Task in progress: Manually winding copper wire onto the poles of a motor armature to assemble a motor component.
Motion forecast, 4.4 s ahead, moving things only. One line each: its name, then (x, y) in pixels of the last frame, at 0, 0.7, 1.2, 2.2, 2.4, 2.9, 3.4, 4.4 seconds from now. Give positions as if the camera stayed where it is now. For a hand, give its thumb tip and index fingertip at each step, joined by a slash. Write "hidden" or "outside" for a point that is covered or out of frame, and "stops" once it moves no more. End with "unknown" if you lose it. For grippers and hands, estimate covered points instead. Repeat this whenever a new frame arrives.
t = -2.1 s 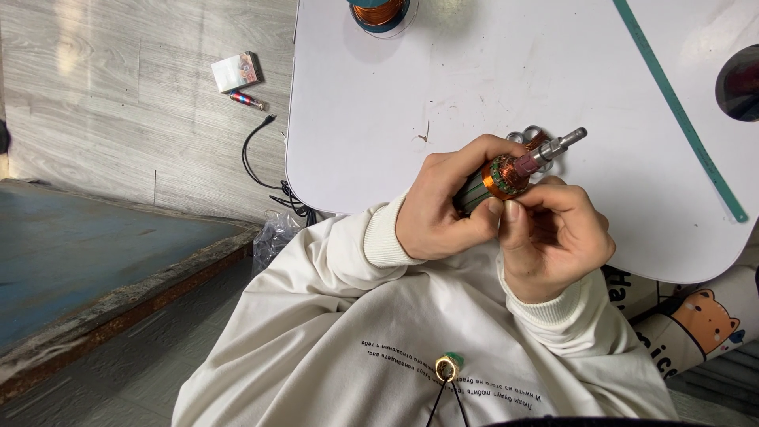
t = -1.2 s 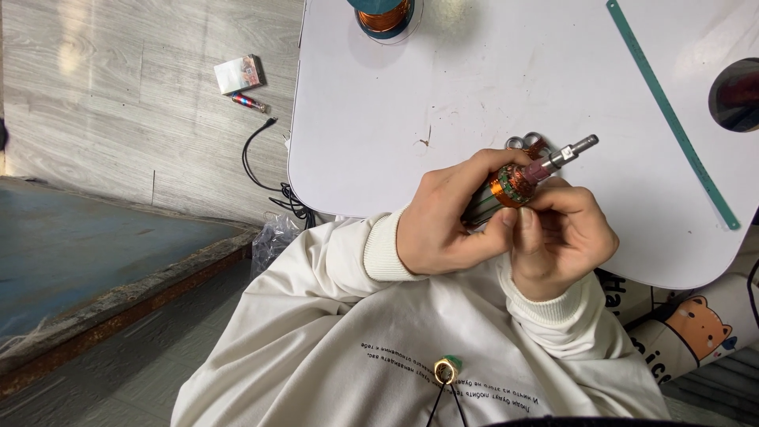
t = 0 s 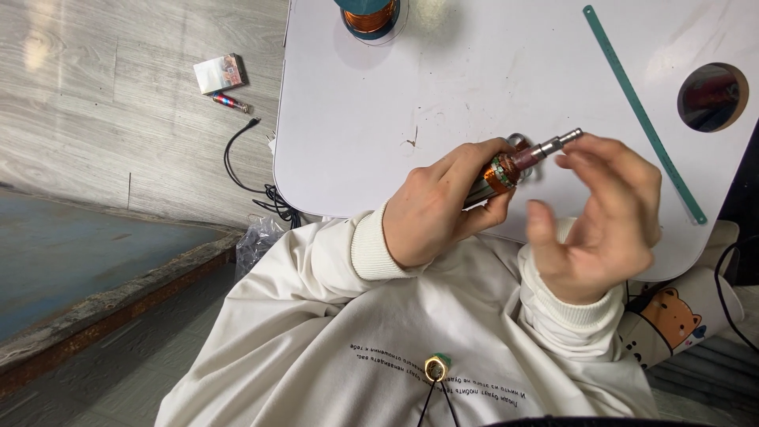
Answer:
motor armature with copper windings: (500, 173) (506, 176) (507, 177) (523, 197) (524, 200) (525, 201) (528, 201) (504, 166)
left hand: (505, 197)/(500, 141) (509, 205)/(511, 138) (500, 205)/(511, 138) (522, 219)/(523, 159) (515, 216)/(525, 160) (507, 202)/(524, 162) (516, 194)/(527, 160) (519, 199)/(531, 154)
right hand: (536, 192)/(579, 150) (507, 184)/(525, 156) (504, 186)/(521, 162) (520, 227)/(534, 161) (520, 229)/(531, 163) (516, 227)/(533, 165) (515, 225)/(535, 166) (516, 194)/(530, 187)

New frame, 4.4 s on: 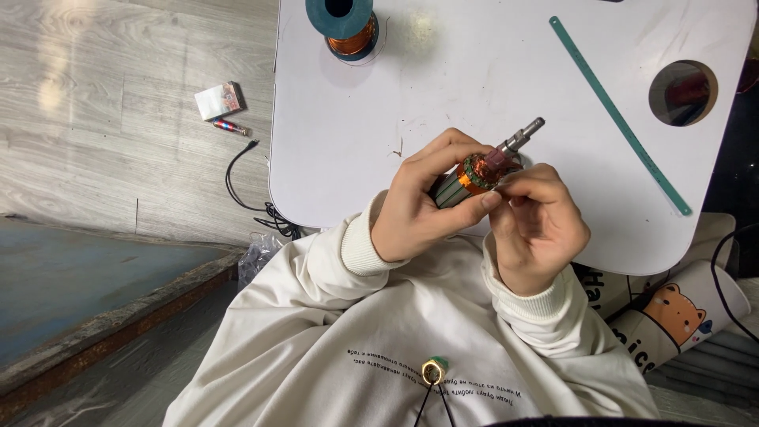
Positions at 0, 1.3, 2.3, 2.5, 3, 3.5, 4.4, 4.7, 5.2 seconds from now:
motor armature with copper windings: (478, 173) (485, 188) (483, 193) (485, 192) (490, 184) (479, 175) (480, 181) (468, 173) (456, 155)
left hand: (494, 204)/(502, 161) (477, 203)/(509, 168) (478, 217)/(504, 182) (479, 210)/(509, 177) (471, 186)/(508, 165) (463, 183)/(495, 146) (468, 199)/(496, 161) (463, 193)/(483, 146) (460, 177)/(490, 120)
right hand: (494, 199)/(506, 192) (490, 210)/(501, 215) (488, 214)/(502, 222) (490, 215)/(501, 222) (497, 207)/(507, 215) (495, 211)/(504, 215) (498, 207)/(502, 209) (506, 204)/(506, 200) (467, 174)/(464, 167)

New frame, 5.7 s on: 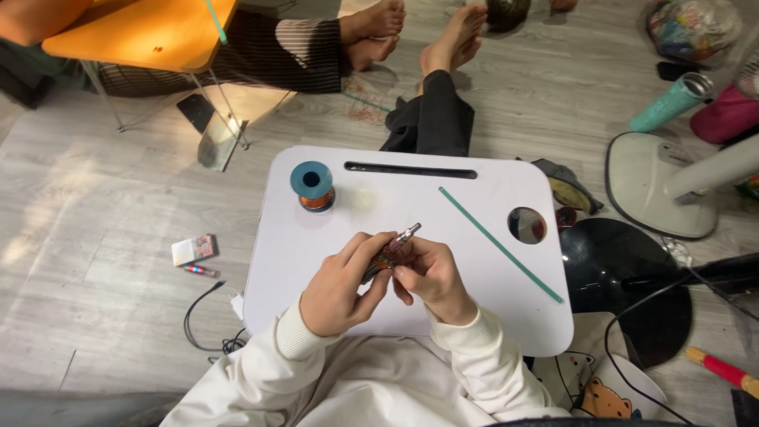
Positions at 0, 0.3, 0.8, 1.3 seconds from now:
right hand: (393, 269)/(394, 267) (395, 271)/(392, 274) (409, 282)/(404, 286) (416, 270)/(413, 275)

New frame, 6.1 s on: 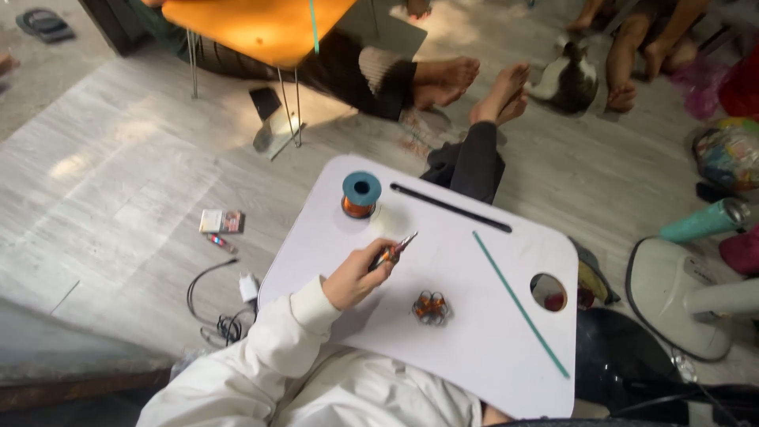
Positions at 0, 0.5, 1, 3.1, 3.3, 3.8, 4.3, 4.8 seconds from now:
motor armature with copper windings: (389, 254) (412, 271) (421, 298) (414, 297) (419, 301) (421, 298) (424, 304) (425, 307)
left hand: (393, 260)/(400, 247) (410, 274)/(428, 267) (415, 304)/(433, 288) (411, 302)/(428, 291) (416, 306)/(430, 291) (415, 301)/(432, 289) (422, 319)/(441, 295) (425, 323)/(441, 304)

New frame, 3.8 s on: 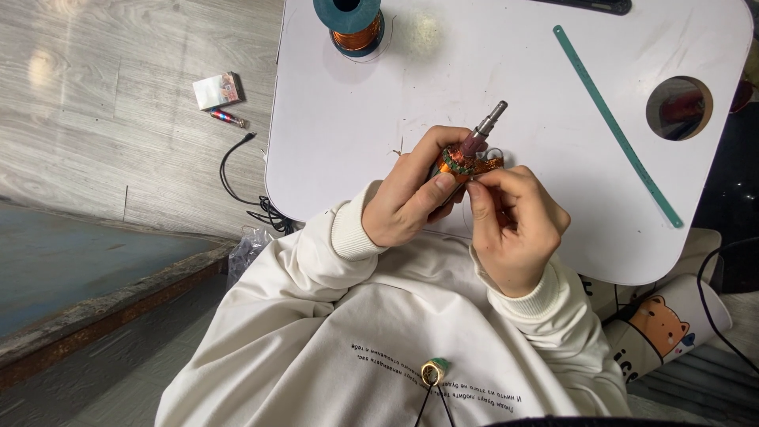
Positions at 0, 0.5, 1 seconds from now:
motor armature with copper windings: (459, 163) (464, 172) (467, 176)
left hand: (449, 171)/(477, 142) (463, 198)/(492, 152) (469, 201)/(492, 167)
right hand: (475, 172)/(478, 178) (475, 185)/(477, 188) (484, 191)/(487, 193)

